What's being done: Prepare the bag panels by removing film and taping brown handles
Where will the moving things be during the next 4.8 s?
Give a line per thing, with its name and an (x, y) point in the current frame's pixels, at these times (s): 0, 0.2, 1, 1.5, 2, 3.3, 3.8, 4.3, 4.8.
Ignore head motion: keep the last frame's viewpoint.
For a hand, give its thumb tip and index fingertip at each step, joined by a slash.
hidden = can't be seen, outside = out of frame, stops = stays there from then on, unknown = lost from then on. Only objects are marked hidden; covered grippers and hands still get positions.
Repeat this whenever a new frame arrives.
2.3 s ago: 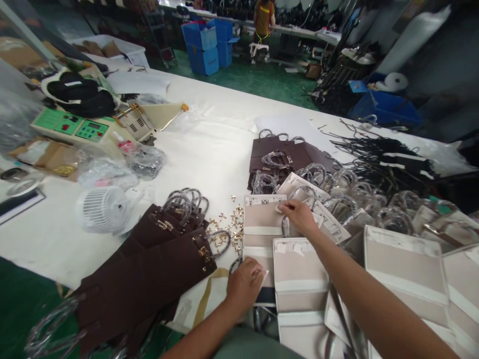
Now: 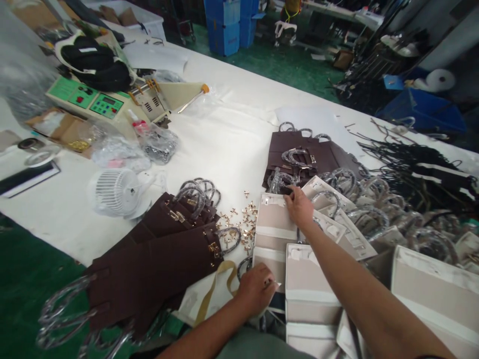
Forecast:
yellowish tape strip: (217, 279) (216, 283) (213, 325) (212, 302) (217, 276) outside outside outside (285, 302)
left hand: (275, 285)/(272, 287) (276, 286)/(272, 288) (285, 314)/(287, 285) (272, 290)/(275, 289) (268, 270)/(271, 275) (257, 287)/(240, 296) outside outside/(347, 349) (322, 265)/(313, 272)
right hand: (287, 197)/(289, 189) (286, 202)/(285, 191) (290, 308)/(288, 307) (277, 281)/(276, 284) (266, 220)/(267, 224) (250, 335)/(250, 323) outside outside (333, 246)/(331, 251)

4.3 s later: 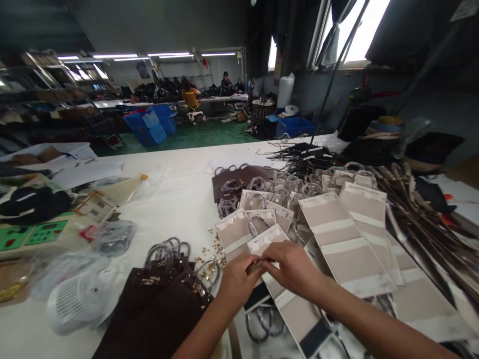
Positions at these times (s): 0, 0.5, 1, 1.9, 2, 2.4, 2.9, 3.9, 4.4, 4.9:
yellowish tape strip: (233, 331) (240, 273) (242, 267) (234, 275) (234, 278) (241, 271) (234, 293) (238, 291) (236, 286) (247, 290)
left hand: (265, 266)/(265, 265) (253, 238)/(254, 246) (251, 232)/(254, 235) (233, 251)/(235, 255) (234, 250)/(236, 255) (242, 250)/(243, 248) (246, 249)/(248, 246) (246, 253)/(248, 252) (241, 252)/(244, 252) (259, 251)/(258, 247)
right hand: (264, 262)/(263, 265) (261, 224)/(262, 228) (257, 212)/(259, 215) (252, 219)/(251, 218) (243, 231)/(243, 230) (243, 249)/(244, 249) (248, 242)/(249, 245) (245, 216)/(245, 213) (242, 210)/(242, 208) (261, 249)/(261, 251)

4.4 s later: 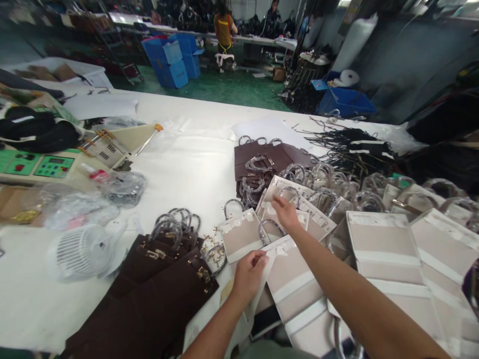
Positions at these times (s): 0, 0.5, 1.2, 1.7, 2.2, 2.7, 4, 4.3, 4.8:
yellowish tape strip: (254, 299) (273, 320) (272, 314) (272, 303) (274, 304) (277, 328) (270, 302) (268, 301) (266, 301)
brown bag panel with beige lining: (319, 223) (319, 223) (319, 223) (319, 223) (319, 223) (308, 223) (299, 224) stops
left hand: (265, 258)/(267, 257) (297, 274)/(293, 263) (293, 262)/(297, 269) (289, 263)/(290, 269) (285, 276)/(284, 262) (286, 283)/(277, 292) (290, 256)/(292, 262) (287, 253)/(290, 260) (281, 261)/(286, 254)
right hand: (273, 202)/(271, 198) (296, 269)/(295, 270) (308, 252)/(307, 256) (325, 221)/(324, 224) (335, 215)/(331, 216) (296, 233)/(299, 222) (296, 252)/(298, 253) (304, 237)/(302, 240) (309, 210)/(309, 214)

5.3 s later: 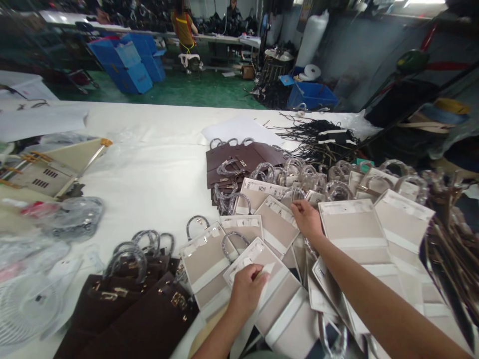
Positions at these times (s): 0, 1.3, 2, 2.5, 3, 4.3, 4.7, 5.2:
yellowish tape strip: (243, 337) (256, 321) (255, 317) (256, 342) (269, 318) (260, 296) (256, 300) (254, 315)
left hand: (265, 273)/(267, 277) (263, 279)/(264, 284) (261, 279)/(257, 286) (269, 302)/(258, 270) (268, 304)/(266, 310) (261, 277)/(261, 285) (260, 279)/(255, 288) (256, 283)/(247, 300)
right hand: (292, 206)/(292, 206) (272, 202)/(272, 205) (275, 202)/(275, 201) (276, 298)/(271, 301) (281, 289)/(273, 280) (273, 190)/(273, 191) (276, 184)/(275, 185) (259, 296)/(256, 292)

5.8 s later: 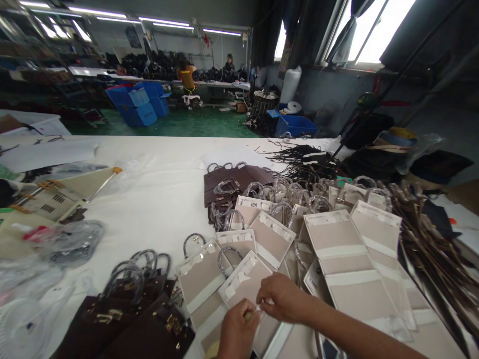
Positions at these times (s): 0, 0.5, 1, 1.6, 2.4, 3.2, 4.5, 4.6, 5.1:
yellowish tape strip: (257, 324) (211, 337) (209, 329) (198, 349) outside (253, 323) (243, 343) (240, 355) outside
left hand: (257, 313)/(254, 322) (257, 311)/(259, 320) (251, 302)/(249, 307) (251, 303)/(242, 317) (255, 333)/(258, 332) (250, 315)/(252, 319) (250, 307)/(250, 316) (250, 308)/(251, 317) (240, 345)/(241, 354)
right hand: (265, 306)/(260, 307) (261, 251)/(260, 255) (255, 204)/(255, 205) (248, 236)/(246, 233) (261, 319)/(260, 320) (242, 203)/(245, 205) (275, 219)/(273, 221) (277, 224)/(274, 225) (264, 231)/(265, 227)

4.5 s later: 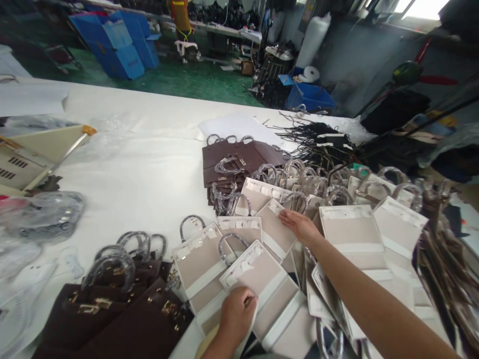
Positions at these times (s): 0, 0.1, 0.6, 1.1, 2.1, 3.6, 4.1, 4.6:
yellowish tape strip: (245, 337) (242, 349) outside outside outside outside outside outside
brown bag panel with beige lining: (269, 297) (269, 297) (269, 297) (271, 297) (255, 284) (245, 338) outside hidden
brown bag panel with beige lining: (206, 279) (206, 279) (206, 279) (217, 293) (250, 284) (248, 335) outside hidden
brown bag panel with beige lining: (240, 232) (240, 232) (240, 232) (240, 232) (256, 284) (256, 340) outside hidden
left hand: (253, 299)/(253, 308) (253, 301)/(254, 310) (243, 343)/(244, 350) (199, 343)/(200, 345) (231, 328)/(230, 335) outside outside outside
right hand: (288, 210)/(284, 211) (289, 215)/(284, 215) (275, 223)/(275, 218) (276, 289)/(277, 282) (266, 263)/(266, 266) outside outside unknown

